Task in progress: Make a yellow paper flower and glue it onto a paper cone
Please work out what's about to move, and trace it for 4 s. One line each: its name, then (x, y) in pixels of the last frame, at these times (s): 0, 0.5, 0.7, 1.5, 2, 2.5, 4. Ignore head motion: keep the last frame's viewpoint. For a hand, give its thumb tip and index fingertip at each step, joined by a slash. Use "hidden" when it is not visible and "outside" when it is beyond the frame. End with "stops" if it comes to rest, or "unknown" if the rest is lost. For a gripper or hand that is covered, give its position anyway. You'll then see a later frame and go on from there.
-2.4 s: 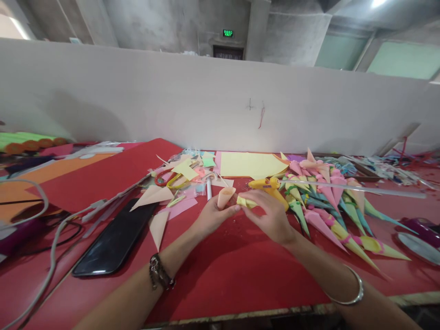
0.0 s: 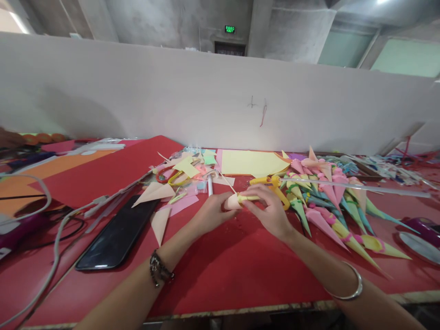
left hand: (239, 209)/(238, 209) (236, 207)/(235, 207) (237, 209)/(235, 181) (231, 206)/(232, 178) (228, 208)/(233, 181) (230, 208)/(234, 182) (232, 210)/(237, 190)
right hand: (244, 201)/(240, 197) (246, 199)/(243, 195) (247, 196)/(246, 193) (243, 202)/(241, 198) (244, 205)/(241, 201) (244, 202)/(243, 202) (244, 206)/(245, 205)

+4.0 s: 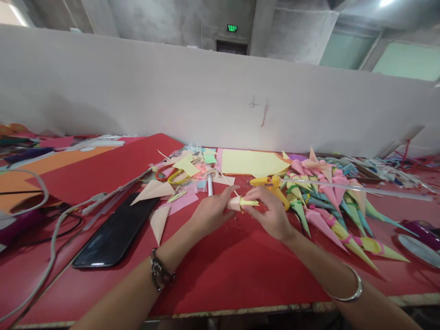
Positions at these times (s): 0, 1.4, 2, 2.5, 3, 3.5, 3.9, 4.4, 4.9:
peach paper cone: (234, 204) (232, 206) (232, 208) (233, 210) (229, 216) (232, 216) (230, 222) (242, 211) (245, 208)
rolled yellow paper flower: (247, 203) (242, 202) (242, 202) (243, 203) (238, 215) (240, 215) (237, 220) (241, 199) (237, 197)
left hand: (232, 209)/(237, 190) (236, 214)/(245, 199) (240, 217)/(249, 202) (240, 219)/(249, 204) (248, 231)/(250, 212) (245, 221)/(241, 217) (238, 219)/(240, 223) (238, 225)/(242, 196) (235, 197)/(234, 195)
right hand: (245, 205)/(245, 205) (246, 205)/(244, 204) (242, 210)/(243, 199) (242, 210)/(242, 200) (234, 231)/(230, 204) (234, 228)/(233, 210) (231, 231)/(226, 211) (235, 215)/(239, 208) (237, 211)/(236, 205)

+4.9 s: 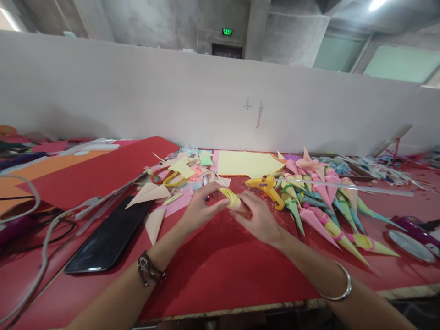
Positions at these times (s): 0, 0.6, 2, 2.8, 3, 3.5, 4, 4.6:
rolled yellow paper flower: (231, 198) (229, 195) (233, 202) (232, 202) (232, 203) (236, 209) (237, 211) (231, 203)
left hand: (229, 198)/(229, 196) (226, 192)/(231, 191) (229, 197)/(230, 199) (230, 197)/(233, 193) (231, 198)/(233, 197) (233, 205)/(234, 206) (235, 206)/(235, 208) (241, 218)/(244, 195)
right hand: (232, 212)/(231, 206) (232, 210)/(233, 208) (230, 214)/(233, 214) (230, 215)/(234, 213) (231, 215)/(234, 212) (231, 216)/(241, 217) (235, 216)/(245, 219) (234, 215)/(228, 204)

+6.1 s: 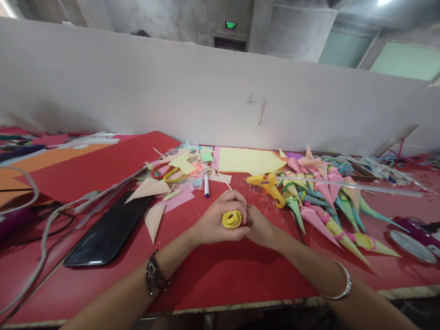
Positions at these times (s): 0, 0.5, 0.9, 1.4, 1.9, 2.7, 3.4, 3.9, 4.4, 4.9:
peach paper cone: hidden hidden hidden (230, 219) (229, 214) (232, 208) (228, 205) (225, 209) stops
rolled yellow paper flower: (232, 219) (232, 218) (232, 217) (228, 210) (227, 203) (229, 195) (221, 189) (216, 192) (214, 190) (213, 190)
left hand: (247, 230)/(243, 227) (246, 225)/(242, 226) (248, 223)/(242, 226) (247, 217)/(241, 221) (247, 216)/(240, 204) (241, 208)/(239, 203) (237, 201)/(233, 202) (233, 201)/(230, 201) (230, 195)/(233, 192) (231, 196)/(229, 200)
right hand: (231, 224)/(233, 231) (232, 223)/(232, 230) (231, 223)/(229, 227) (231, 222)/(227, 225) (229, 221)/(233, 227) (229, 219)/(237, 233) (225, 221)/(224, 235) (225, 222)/(227, 241) stops

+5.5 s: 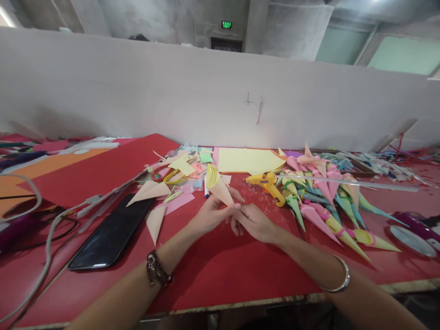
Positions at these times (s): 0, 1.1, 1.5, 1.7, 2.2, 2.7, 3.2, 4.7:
peach paper cone: (222, 192) (226, 214) (229, 219) (230, 217) (227, 226) (229, 222) (231, 213) (232, 219)
rolled yellow paper flower: (212, 176) (229, 205) (232, 210) (233, 209) (233, 219) (234, 216) (239, 211) (241, 220)
left hand: (241, 206)/(242, 203) (238, 215)/(241, 216) (233, 214)/(231, 220) (232, 213)/(228, 220) (224, 215)/(221, 221) (225, 210)/(221, 217) (230, 216)/(223, 220) (232, 215)/(221, 221)
right hand: (231, 209)/(230, 228) (230, 218)/(227, 208) (228, 221)/(228, 214) (230, 219)/(228, 215) (228, 229)/(222, 215) (230, 226)/(225, 212) (234, 223)/(226, 209) (228, 231)/(225, 217)

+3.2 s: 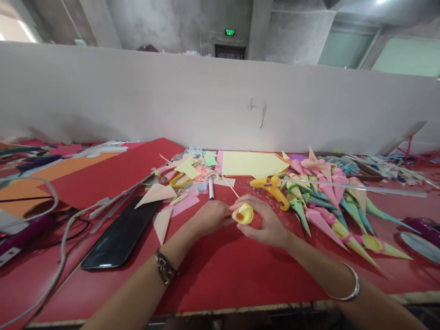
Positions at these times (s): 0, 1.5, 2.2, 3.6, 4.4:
peach paper cone: (236, 216) (237, 222) (240, 212) (236, 226) (236, 229)
rolled yellow paper flower: (244, 214) (246, 223) (246, 194) (238, 207) hidden
left hand: (235, 219)/(227, 223) (237, 218)/(225, 224) (244, 232)/(238, 231) (212, 196)/(211, 195) (216, 200)/(215, 202)
right hand: (239, 226)/(232, 212) (233, 234)/(231, 220) (236, 212)/(238, 215) (235, 221)/(237, 221) (237, 215)/(230, 219)

